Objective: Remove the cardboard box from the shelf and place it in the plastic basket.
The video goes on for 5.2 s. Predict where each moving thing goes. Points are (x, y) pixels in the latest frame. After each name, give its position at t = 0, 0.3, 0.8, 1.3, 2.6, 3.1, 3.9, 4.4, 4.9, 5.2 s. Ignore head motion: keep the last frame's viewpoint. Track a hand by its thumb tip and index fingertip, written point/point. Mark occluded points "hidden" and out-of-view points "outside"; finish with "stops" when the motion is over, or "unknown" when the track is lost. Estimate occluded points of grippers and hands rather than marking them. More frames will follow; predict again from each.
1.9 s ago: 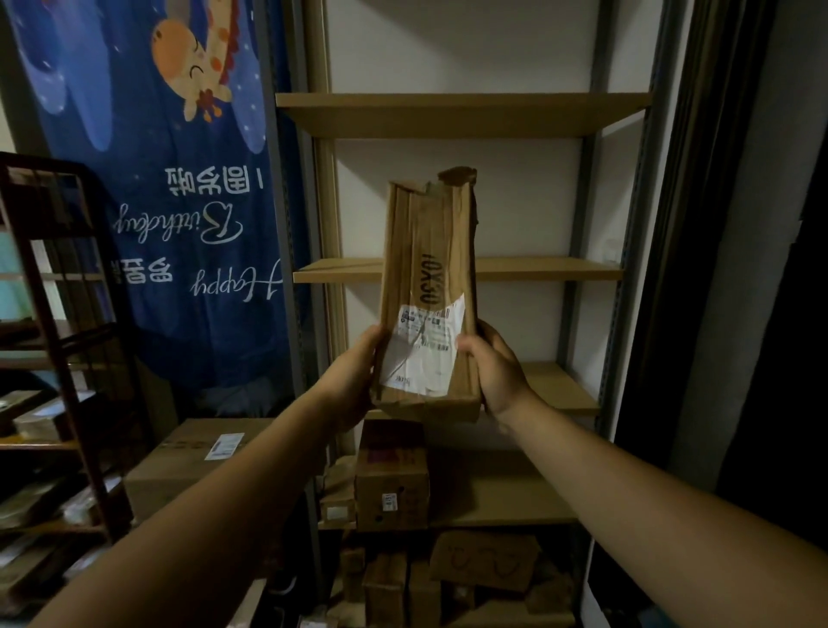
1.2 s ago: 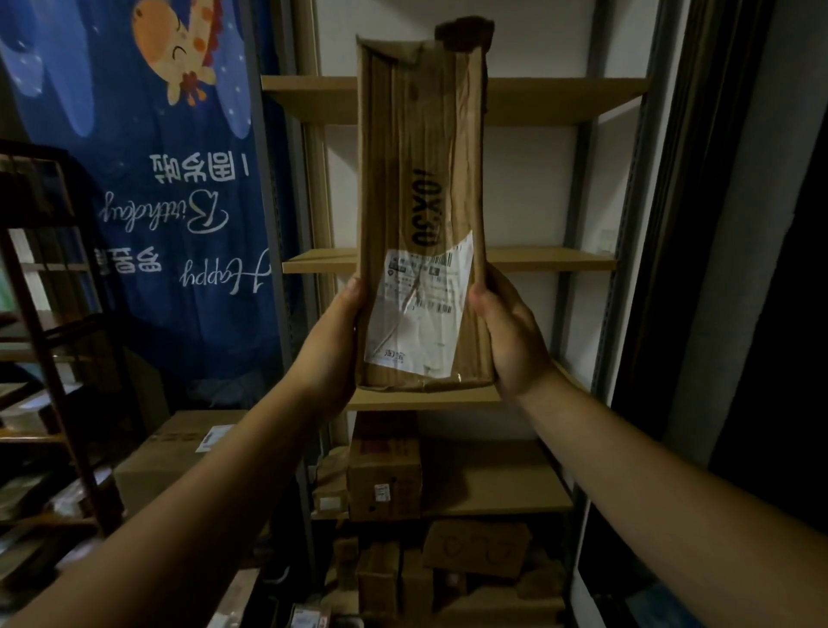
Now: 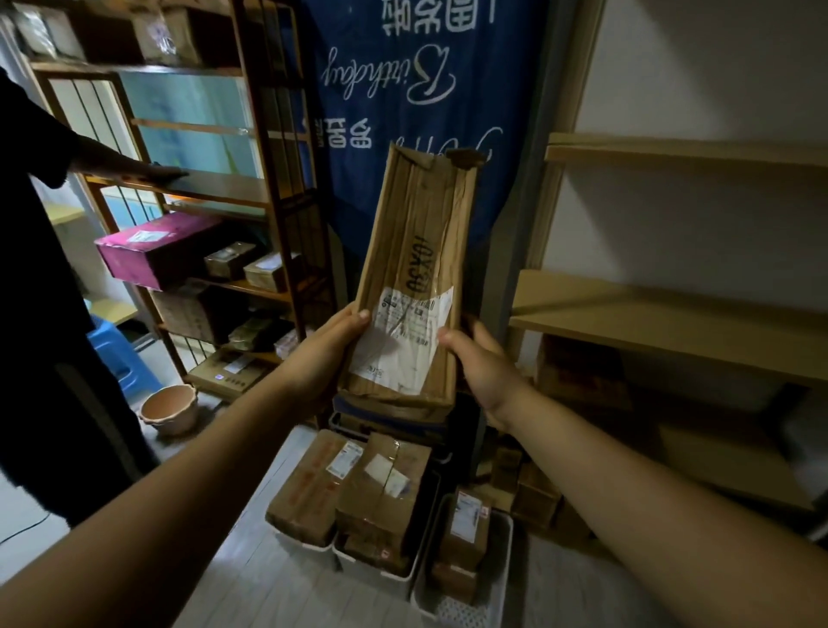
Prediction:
long narrow cardboard box marked 10X30: (410, 278) (385, 295) (335, 338) (309, 415) (331, 469) stops
large cardboard box with purple print: (582, 378) (582, 378) (582, 378) (582, 378) (582, 378) (582, 378) (582, 378) (582, 378) (579, 406) (596, 415)
left hand: (368, 314)/(392, 312) (350, 314)/(362, 298) (301, 341)/(310, 330) (282, 422)/(290, 417) (306, 440)/(308, 424) (352, 373)/(365, 360) (529, 357)/(530, 340) (553, 358)/(547, 356) (570, 389)/(550, 390) (591, 406)/(572, 404)
right hand: (438, 328)/(439, 310) (401, 325)/(394, 316) (333, 355)/(349, 342) (302, 438)/(326, 409) (341, 446)/(362, 438) (404, 405)/(423, 408) (607, 394)/(632, 391) (618, 379)/(632, 378) (607, 398)/(635, 405) (624, 417)/(635, 422)

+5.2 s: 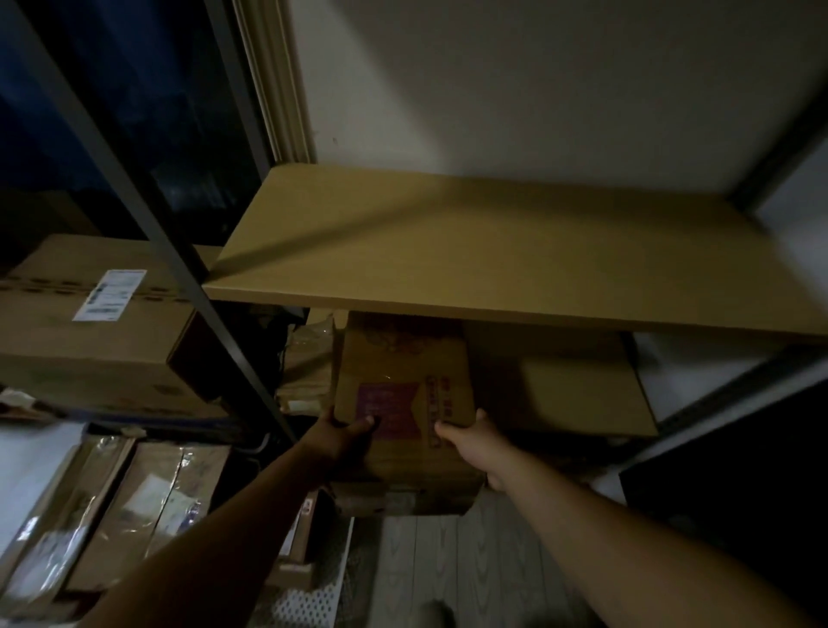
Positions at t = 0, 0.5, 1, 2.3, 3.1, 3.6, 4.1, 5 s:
large cardboard box with purple print: (404, 412) (384, 550) outside hidden hidden hidden hidden hidden
left hand: (380, 420)/(362, 408) outside/(284, 551) unknown
right hand: (431, 425)/(457, 413) outside/(473, 575) unknown

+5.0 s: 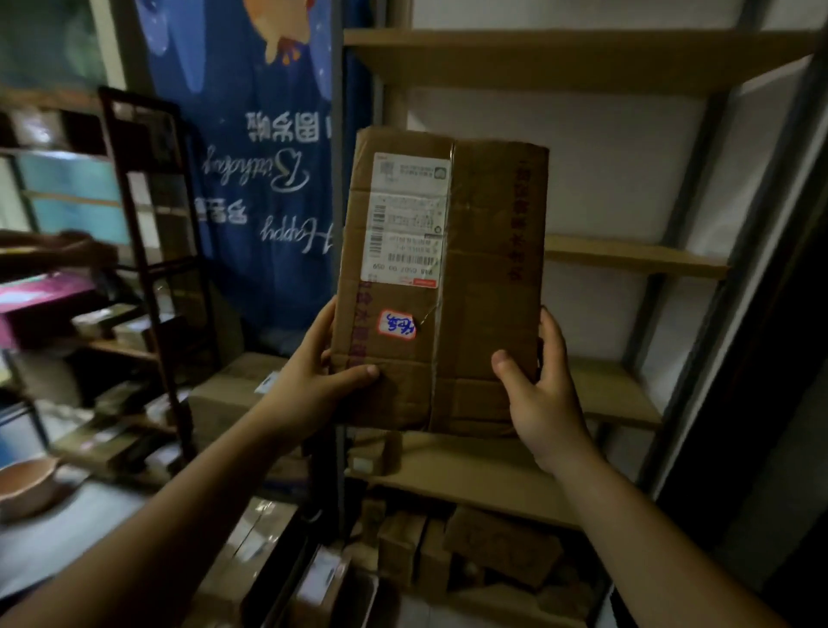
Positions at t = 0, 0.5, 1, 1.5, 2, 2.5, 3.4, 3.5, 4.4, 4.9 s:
large cardboard box with purple print: (440, 285) (208, 337) (166, 379) (177, 432) (197, 503) (208, 515) (209, 507) stops
left hand: (381, 378)/(352, 293) (116, 412)/(115, 342) (95, 419)/(101, 374) (130, 448)/(138, 423) (156, 519)/(172, 493) (179, 538)/(193, 505) (193, 457)/(220, 424) (213, 452)/(238, 419) (317, 432)/(317, 417) (349, 452)/(336, 443)
right hand: (496, 350)/(533, 300) (257, 382)/(298, 344) (191, 405)/(235, 378) (186, 450)/(232, 434) (200, 516)/(243, 505) (205, 535)/(231, 515) (243, 472)/(278, 472) (268, 468)/(302, 468) (358, 427)/(380, 432) (363, 442)/(377, 441)

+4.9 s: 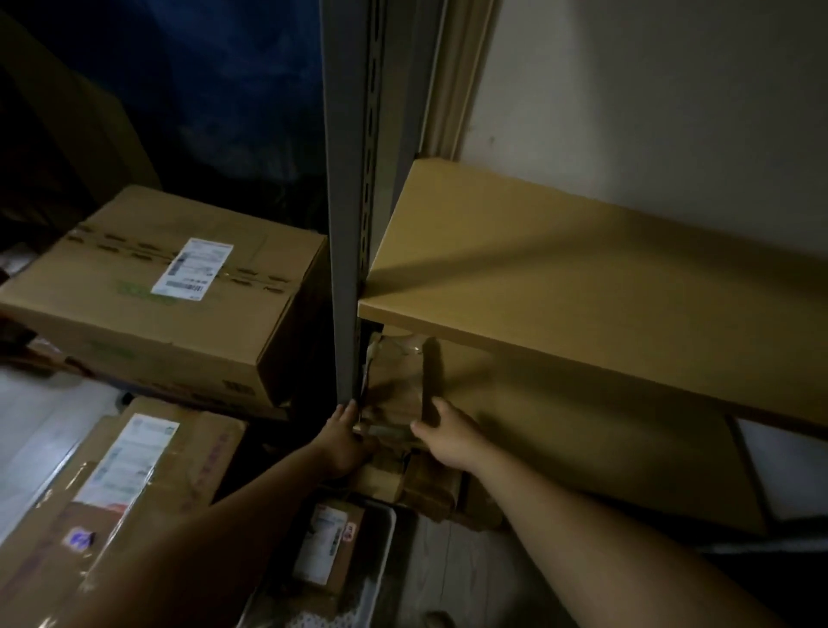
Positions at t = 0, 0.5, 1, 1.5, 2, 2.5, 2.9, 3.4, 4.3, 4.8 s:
small crumpled taped cardboard box: (393, 385) (393, 384) (400, 400) (413, 435) (449, 450) outside hidden hidden hidden hidden
left hand: (383, 431)/(353, 395) (388, 441)/(371, 417) (383, 436)/(358, 430) (389, 469)/(380, 449) (403, 544)/(398, 495) unknown
right hand: (412, 415)/(431, 395) (394, 427)/(428, 402) (396, 436)/(433, 414) (402, 476)/(435, 445) (438, 544)/(509, 471) unknown

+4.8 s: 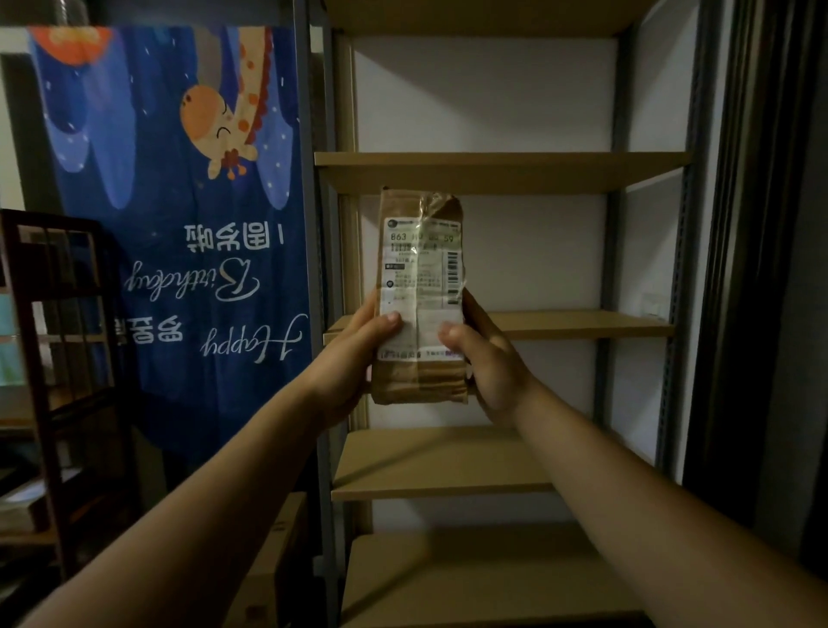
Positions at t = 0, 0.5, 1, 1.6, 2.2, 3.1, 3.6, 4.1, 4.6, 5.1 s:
small crumpled taped cardboard box: (420, 297) (419, 305) (413, 320) (158, 464) (13, 543) (31, 564) outside outside outside outside
left hand: (409, 312)/(415, 287) (366, 304)/(417, 312) (392, 327)/(407, 320) (127, 468)/(170, 456) (15, 553)/(47, 533) (39, 585)/(65, 561) outside outside outside outside
right hand: (431, 331)/(425, 285) (463, 310)/(422, 304) (437, 330)/(412, 312) (181, 461)/(188, 449) (59, 540)/(69, 532) (50, 585)/(101, 541) outside/(113, 626) outside outside outside

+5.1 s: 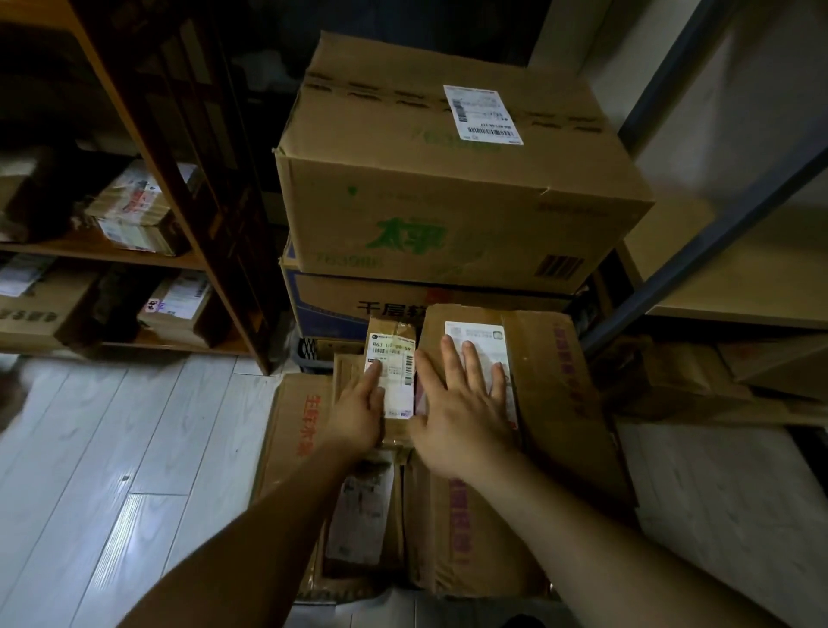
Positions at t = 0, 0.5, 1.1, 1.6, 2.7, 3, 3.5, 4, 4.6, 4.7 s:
wide cardboard box with handwritten characters: (780, 365) (780, 365) (780, 365) (780, 365) (780, 365) (780, 365) (780, 365) (772, 364) (784, 390) (800, 401)
left hand: (384, 381)/(378, 356) (406, 392)/(403, 353) (405, 388)/(391, 338) (771, 314)/(618, 190) unknown
right hand: (410, 406)/(418, 337) (410, 393)/(430, 331) (436, 388)/(479, 312) outside unknown

